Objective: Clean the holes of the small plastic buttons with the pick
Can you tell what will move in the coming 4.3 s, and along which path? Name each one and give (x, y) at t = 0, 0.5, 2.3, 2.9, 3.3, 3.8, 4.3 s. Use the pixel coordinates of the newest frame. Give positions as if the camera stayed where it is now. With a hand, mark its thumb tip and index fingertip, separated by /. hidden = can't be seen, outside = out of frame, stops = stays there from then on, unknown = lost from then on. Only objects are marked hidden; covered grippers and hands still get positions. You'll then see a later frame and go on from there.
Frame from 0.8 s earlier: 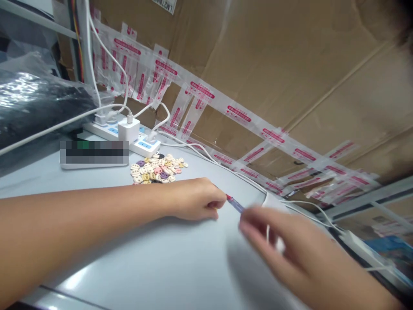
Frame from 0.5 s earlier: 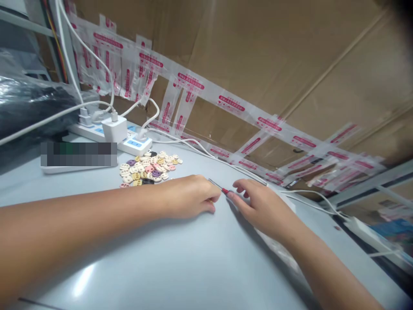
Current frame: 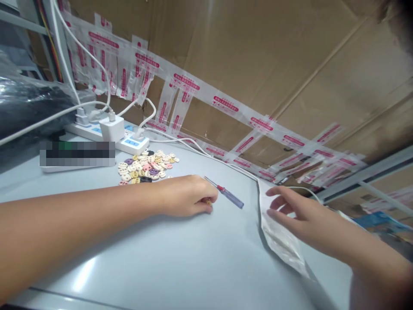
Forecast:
pick with blue and red handle: (226, 193) (226, 193) (226, 193) (226, 193) (218, 180) (220, 191) (217, 192)
white tissue sheet: (279, 232) (266, 202) (266, 208) (286, 225) (281, 204) stops
small cream plastic button: (208, 202) (208, 201) hidden hidden (186, 181) (195, 183) (198, 181)
left hand: (209, 210)/(205, 210) (209, 209)/(206, 210) (182, 162)/(186, 166) (168, 179)/(174, 184) (184, 182)/(190, 184) (195, 185)/(194, 186) (203, 182)/(201, 181)
right hand: (272, 217)/(267, 203) (271, 224)/(270, 229) (266, 209)/(262, 211) (256, 208)/(254, 206) (222, 183)/(221, 187) (221, 192)/(221, 198) (218, 194)/(211, 199)

